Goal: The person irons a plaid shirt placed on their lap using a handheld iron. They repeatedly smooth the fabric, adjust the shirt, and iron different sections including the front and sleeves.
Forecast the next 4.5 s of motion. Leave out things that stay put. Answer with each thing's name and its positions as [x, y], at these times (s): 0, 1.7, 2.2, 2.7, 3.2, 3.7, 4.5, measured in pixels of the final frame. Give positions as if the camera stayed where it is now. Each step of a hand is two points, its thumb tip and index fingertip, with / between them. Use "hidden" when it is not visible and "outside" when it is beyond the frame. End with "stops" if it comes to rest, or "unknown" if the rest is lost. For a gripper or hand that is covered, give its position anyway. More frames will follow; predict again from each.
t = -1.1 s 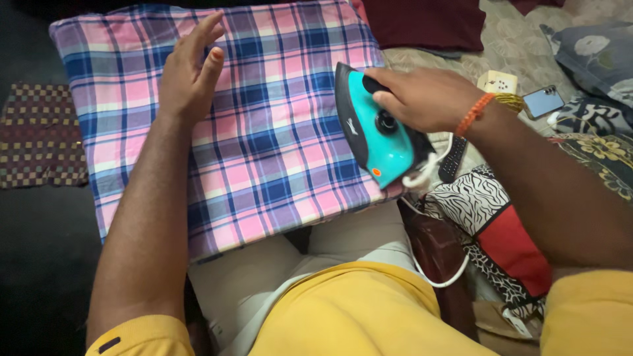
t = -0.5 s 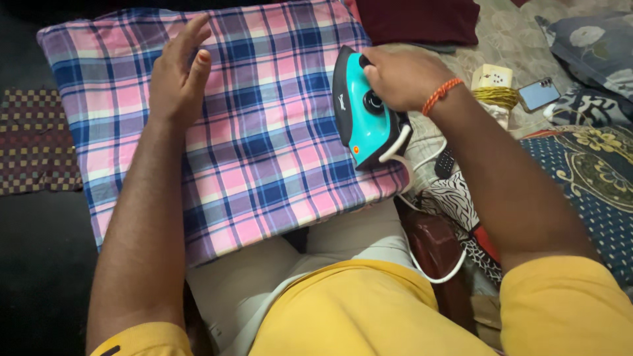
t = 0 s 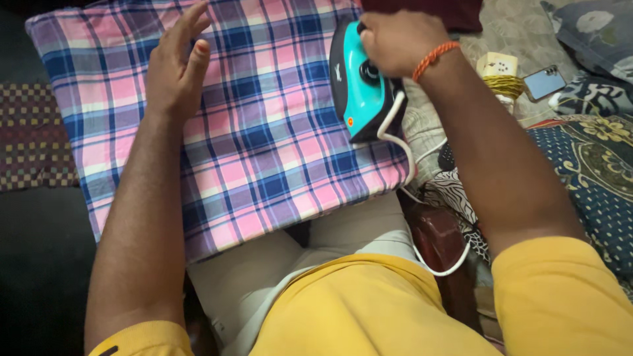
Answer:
teal and black iron: [362, 83] [290, 158] [302, 171] [336, 172] [268, 188] [347, 163] [474, 52]
right hand: [369, 36]/[371, 31] [308, 161]/[283, 128] [313, 176]/[292, 143] [346, 184]/[326, 151] [263, 205]/[238, 174] [351, 177]/[336, 141] [487, 56]/[507, 51]

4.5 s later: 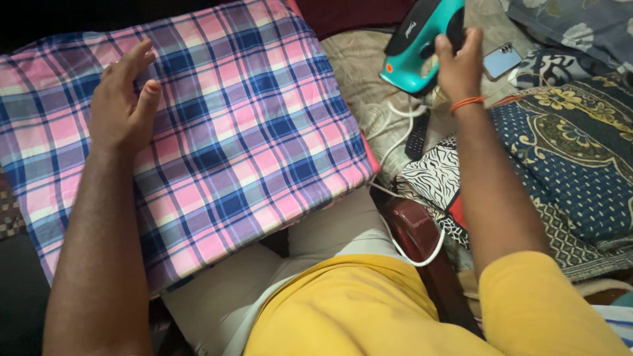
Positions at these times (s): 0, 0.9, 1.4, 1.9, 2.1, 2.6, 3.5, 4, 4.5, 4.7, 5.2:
teal and black iron: [423, 42] [415, 66] stops
pink and blue plaid shirt: [188, 143] [188, 143] [188, 143] [188, 143] [188, 143] [188, 143] [184, 157] [186, 157] [174, 170] [174, 170] [171, 165]
left hand: [157, 83]/[143, 43] [159, 86]/[143, 42] [158, 95]/[141, 47] [160, 96]/[141, 50] [162, 96]/[141, 50] [39, 151]/[24, 95] [92, 329]/[107, 313] [46, 343]/[53, 326] outside outside outside
right hand: [437, 44]/[456, 36] [411, 84]/[431, 77] [412, 88]/[427, 78] [410, 88]/[424, 81] [415, 86]/[437, 75] [348, 181]/[353, 156] [343, 207]/[371, 167] [343, 217]/[357, 187] [328, 112]/[330, 103] [258, 43]/[253, 26] [230, 11]/outside

